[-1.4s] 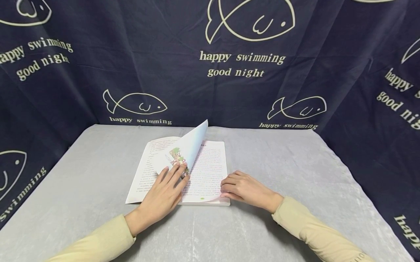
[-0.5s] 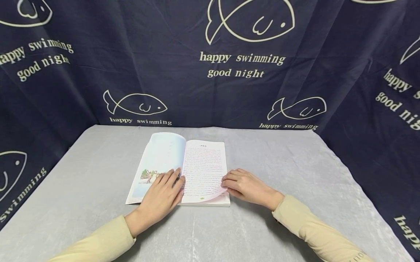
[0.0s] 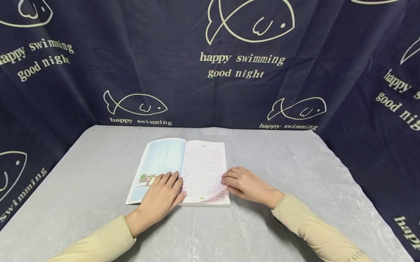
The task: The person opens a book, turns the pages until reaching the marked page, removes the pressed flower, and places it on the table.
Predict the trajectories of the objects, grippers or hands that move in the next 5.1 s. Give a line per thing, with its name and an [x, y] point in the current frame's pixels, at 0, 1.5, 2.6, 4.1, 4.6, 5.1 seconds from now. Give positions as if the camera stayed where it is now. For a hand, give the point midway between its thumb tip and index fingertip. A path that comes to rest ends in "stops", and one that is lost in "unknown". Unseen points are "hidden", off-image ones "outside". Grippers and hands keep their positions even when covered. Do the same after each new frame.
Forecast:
right hand: [228, 187] [226, 178] [229, 178] [223, 197] stops

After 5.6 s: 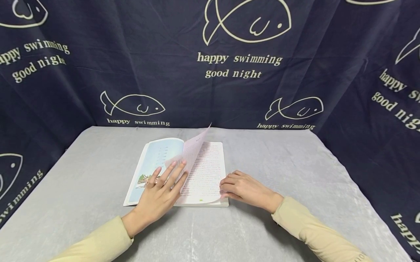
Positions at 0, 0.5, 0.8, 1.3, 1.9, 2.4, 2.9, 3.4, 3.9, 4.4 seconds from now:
left hand: [185, 182] [185, 183] [184, 184] [184, 185] [186, 187] [190, 192] [191, 194] [191, 196] [191, 195] [191, 190]
right hand: [225, 196] [229, 192] [228, 192] [226, 193] [225, 192] [227, 193] [226, 190] [224, 185] [225, 183] [225, 178]

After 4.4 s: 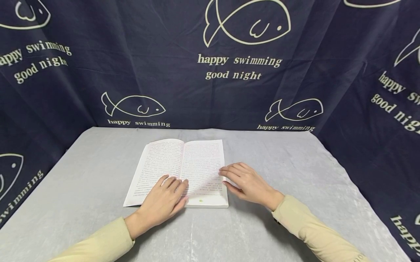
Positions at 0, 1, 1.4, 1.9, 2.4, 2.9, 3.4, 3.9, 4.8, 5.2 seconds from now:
left hand: [190, 190] [188, 182] [189, 181] [187, 181] [186, 186] [187, 189] stops
right hand: [225, 179] [224, 184] [223, 189] [222, 196] [222, 199] [223, 199] [225, 197] [226, 198] [229, 193] [226, 189]

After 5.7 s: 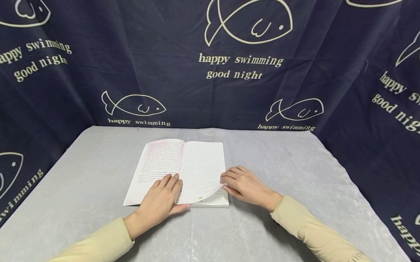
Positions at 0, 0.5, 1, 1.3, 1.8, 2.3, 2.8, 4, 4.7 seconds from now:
left hand: [188, 194] [188, 194] [187, 192] [187, 190] [187, 186] [188, 182] [188, 181] [188, 185] [190, 187]
right hand: [225, 185] [225, 184] [226, 183] [227, 181] [228, 177] [226, 184] [225, 190] [225, 198] [225, 197]

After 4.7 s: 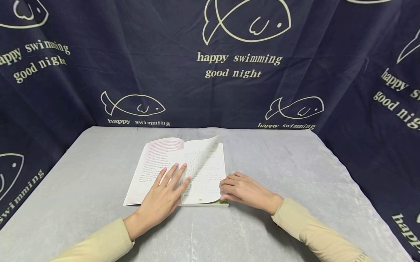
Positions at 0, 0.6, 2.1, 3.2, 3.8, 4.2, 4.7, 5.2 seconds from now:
right hand: [225, 197] [229, 192] [226, 183] [226, 176] [227, 178] [225, 184] [224, 191] [223, 197]

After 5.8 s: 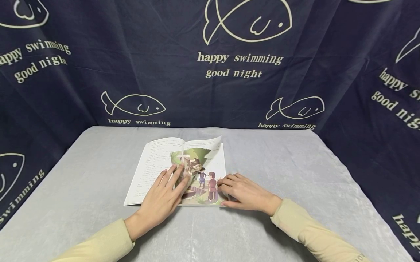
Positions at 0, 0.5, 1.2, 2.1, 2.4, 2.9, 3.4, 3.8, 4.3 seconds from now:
left hand: [189, 185] [189, 184] [186, 186] [184, 187] [187, 192] [188, 194] [187, 192] [187, 189] [188, 184]
right hand: [223, 199] [224, 196] [227, 192] [226, 186] [225, 186] [224, 183] [225, 182] [226, 177] [227, 176]

